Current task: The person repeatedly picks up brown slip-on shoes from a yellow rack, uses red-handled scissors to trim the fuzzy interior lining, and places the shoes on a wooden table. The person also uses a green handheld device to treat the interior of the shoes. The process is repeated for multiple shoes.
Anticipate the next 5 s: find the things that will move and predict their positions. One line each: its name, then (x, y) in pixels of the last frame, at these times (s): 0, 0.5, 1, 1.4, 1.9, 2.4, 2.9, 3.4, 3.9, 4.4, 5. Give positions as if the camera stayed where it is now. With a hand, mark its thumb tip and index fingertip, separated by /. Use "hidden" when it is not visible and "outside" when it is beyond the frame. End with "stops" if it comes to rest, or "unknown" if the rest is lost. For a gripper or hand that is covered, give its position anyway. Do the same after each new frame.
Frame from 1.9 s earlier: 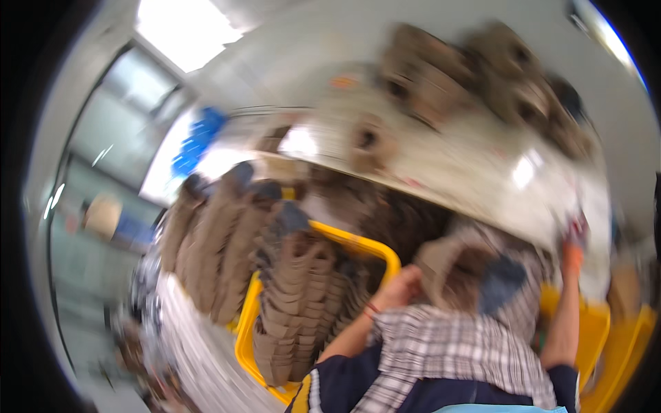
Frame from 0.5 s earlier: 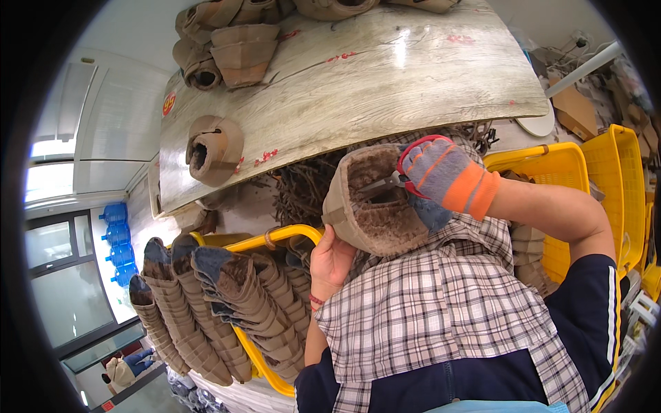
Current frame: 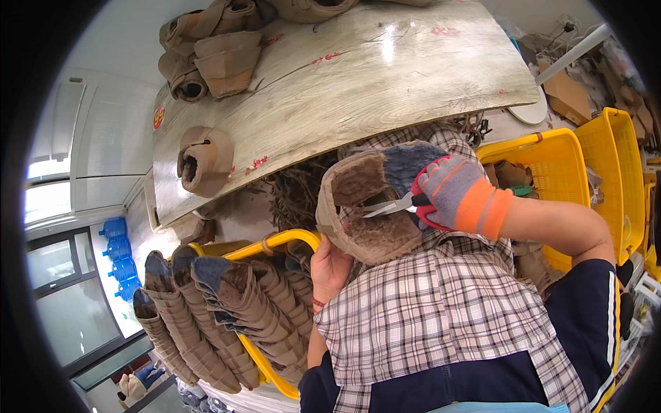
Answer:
red-handled scissors: (405, 203) (401, 205) (403, 203) (435, 190) (447, 194) (364, 167) (210, 140) (204, 148) (205, 150) (211, 158) (212, 158)
brown fur-lined shoe upper: (372, 204) (372, 206) (373, 206) (378, 206) (376, 176) (266, 241) (245, 257) (251, 265) stops
left hand: (321, 235)/(332, 217) (324, 235)/(334, 217) (325, 235)/(337, 217) (321, 233)/(336, 214) (295, 240)/(302, 182) (248, 262)/(236, 242) (245, 290)/(228, 267) (248, 288)/(235, 275) stops
right hand: (424, 210)/(428, 190) (416, 211)/(419, 193) (422, 211)/(424, 189) (433, 223)/(441, 192) (391, 243)/(382, 194) (355, 203)/(359, 167) (228, 137)/(236, 121) (218, 138)/(228, 128) (220, 145)/(227, 133) (227, 163)/(231, 138) (230, 155)/(234, 139)

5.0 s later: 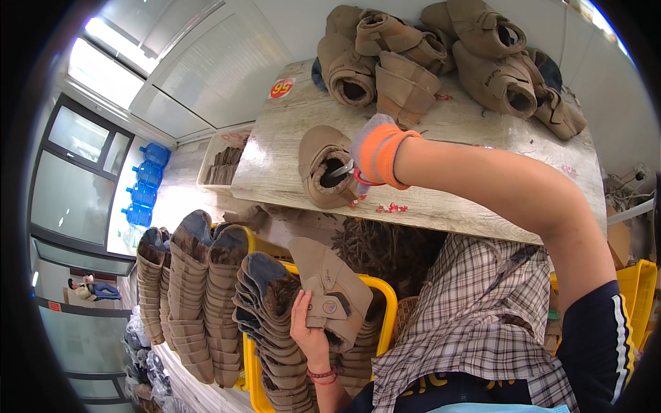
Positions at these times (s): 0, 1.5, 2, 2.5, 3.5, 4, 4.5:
red-handled scissors: (351, 168) (518, 186) (520, 188) (522, 188) (361, 152) (360, 150) (366, 146)
brown fur-lined shoe upper: (330, 292) (343, 164) (344, 169) (344, 166) (346, 161) stops
left hand: (314, 310)/(309, 292) (327, 158)/(324, 139) (330, 162)/(326, 158) (319, 167)/(325, 150) (332, 158)/(335, 145) stops
right hand: (373, 177)/(383, 165) (515, 193)/(523, 184) (515, 194)/(525, 185) (515, 193)/(525, 182) (387, 151)/(404, 142) (390, 148)/(402, 141) (399, 142)/(405, 138)

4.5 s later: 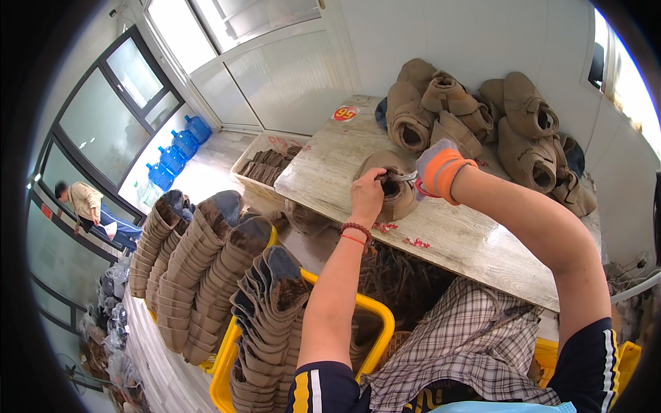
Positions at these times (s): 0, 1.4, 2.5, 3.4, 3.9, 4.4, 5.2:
red-handled scissors: (412, 178) (531, 243) (550, 246) (538, 254) stops
green handheld electric cutter: hidden hidden (558, 382) hidden hidden hidden (527, 354)
brown fur-lined shoe upper: (388, 186) (373, 176) stops
brown fur-lined shoe upper: (454, 134) (493, 195) (460, 279) (441, 317) (451, 343) (404, 362) (430, 313)
left hand: (377, 181)/(381, 171) (452, 208)/(451, 198) (367, 281)/(380, 257) (377, 334)/(383, 328) (401, 341)/(407, 328) (364, 326)/(388, 300) (347, 281)/(371, 265)
right hand: (437, 183)/(442, 182) (527, 251)/(537, 248) (547, 274)/(559, 266) (530, 363)/(524, 366) (574, 359)/(571, 362) (604, 346)/(603, 345) (505, 363)/(530, 341)

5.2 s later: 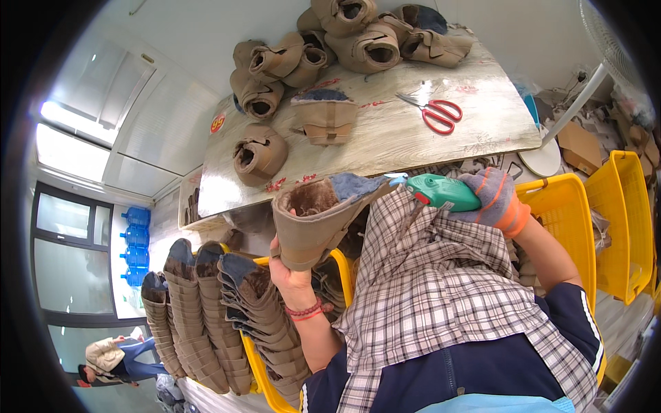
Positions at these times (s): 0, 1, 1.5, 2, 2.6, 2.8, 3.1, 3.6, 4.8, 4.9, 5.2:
green handheld electric cutter: (442, 192) (428, 209) (415, 216) (410, 210) (417, 191) (423, 187) (464, 166) (446, 234) (465, 198) (467, 193) (439, 185)
brown fur-lined shoe upper: (318, 215) (340, 208) (323, 198) (322, 193) (336, 185) (347, 187) (368, 211) (372, 217) (387, 97) stops
brown fur-lined shoe upper: (324, 117) (324, 117) (324, 117) (324, 117) (324, 117) (324, 117) (324, 117) (324, 117) (304, 121) (302, 126) (302, 184)
left hand: (274, 239)/(282, 215) (288, 222)/(300, 200) (314, 242)/(297, 217) (345, 231)/(329, 214) (372, 236)/(371, 221) (380, 242)/(379, 226) (336, 237)/(332, 220) (314, 222)/(333, 230) (286, 131)/(288, 125) (276, 138)/(281, 129) (248, 197)/(258, 182)
right hand: (454, 216)/(461, 182) (444, 234)/(444, 194) (428, 242)/(432, 208) (418, 241)/(426, 212) (423, 225)/(432, 205) (427, 219)/(435, 202) (462, 196)/(473, 184) (450, 253)/(463, 237) (466, 223)/(480, 203) (467, 219)/(481, 199) (449, 213)/(460, 181)

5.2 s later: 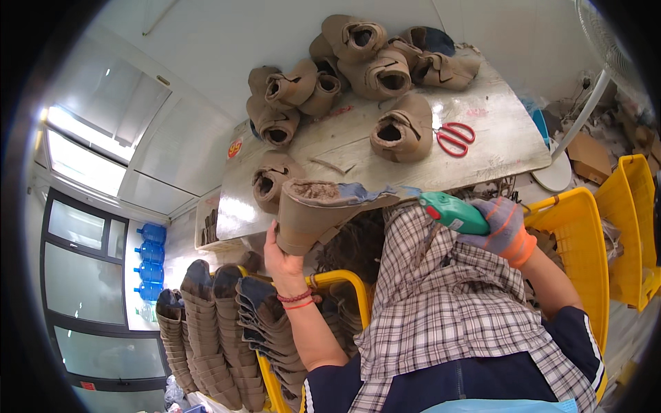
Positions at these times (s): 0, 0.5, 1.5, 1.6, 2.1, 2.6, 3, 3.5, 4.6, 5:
red-handled scissors: (450, 137) (450, 137) (450, 137) (450, 137) (450, 137) (450, 137) (450, 137) (450, 137) (410, 239) (392, 246)
green handheld electric cutter: (452, 214) (447, 224) (421, 227) (420, 225) (419, 211) (442, 175) (428, 263) (451, 256) stops
brown fur-lined shoe upper: (322, 212) (350, 215) (332, 201) (334, 200) (333, 194) (378, 208) (323, 224) (375, 240) (396, 268) (396, 270)
left hand: (270, 223)/(280, 209) (302, 222)/(315, 208) (342, 248)/(319, 220) (348, 246)/(327, 222) (371, 237)/(369, 224) (373, 254)/(371, 240) (282, 264)/(289, 260) (319, 254)/(331, 255) (344, 262)/(357, 255) (347, 261)/(361, 255)
right hand: (462, 240)/(473, 209) (459, 250)/(468, 216) (429, 254)/(435, 220) (428, 255)/(434, 220) (426, 240)/(434, 212) (444, 207)/(454, 188) (446, 282)/(458, 261) (472, 177)/(475, 170) (433, 236)/(432, 227) (418, 233)/(415, 230)

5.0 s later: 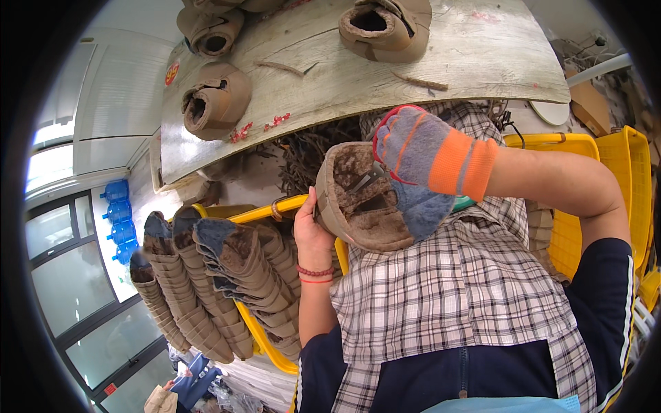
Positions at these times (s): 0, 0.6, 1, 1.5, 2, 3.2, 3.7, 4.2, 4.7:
red-handled scissors: (372, 177) (391, 159) (392, 178) (378, 210) (395, 197) (375, 162) (447, 163) (461, 173) (472, 176)
brown fur-lined shoe upper: (374, 198) (378, 200) (372, 205) (364, 204) (365, 202) (353, 196) (137, 171) (193, 91) (184, 98)
left hand: (310, 189)/(328, 179) (309, 195)/(326, 188) (318, 214)/(328, 202) (316, 215)/(327, 206) (313, 217)/(325, 208) (292, 208)/(306, 197) (145, 203)/(140, 211) (196, 87)/(178, 89) (186, 84)/(163, 66)
right hand: (404, 154)/(400, 150) (416, 152)/(415, 140) (419, 182)/(420, 169) (414, 214)/(414, 206) (424, 213)/(426, 191) (388, 190)/(404, 175) (446, 184)/(461, 162) (458, 200)/(477, 176) (463, 195)/(480, 171)

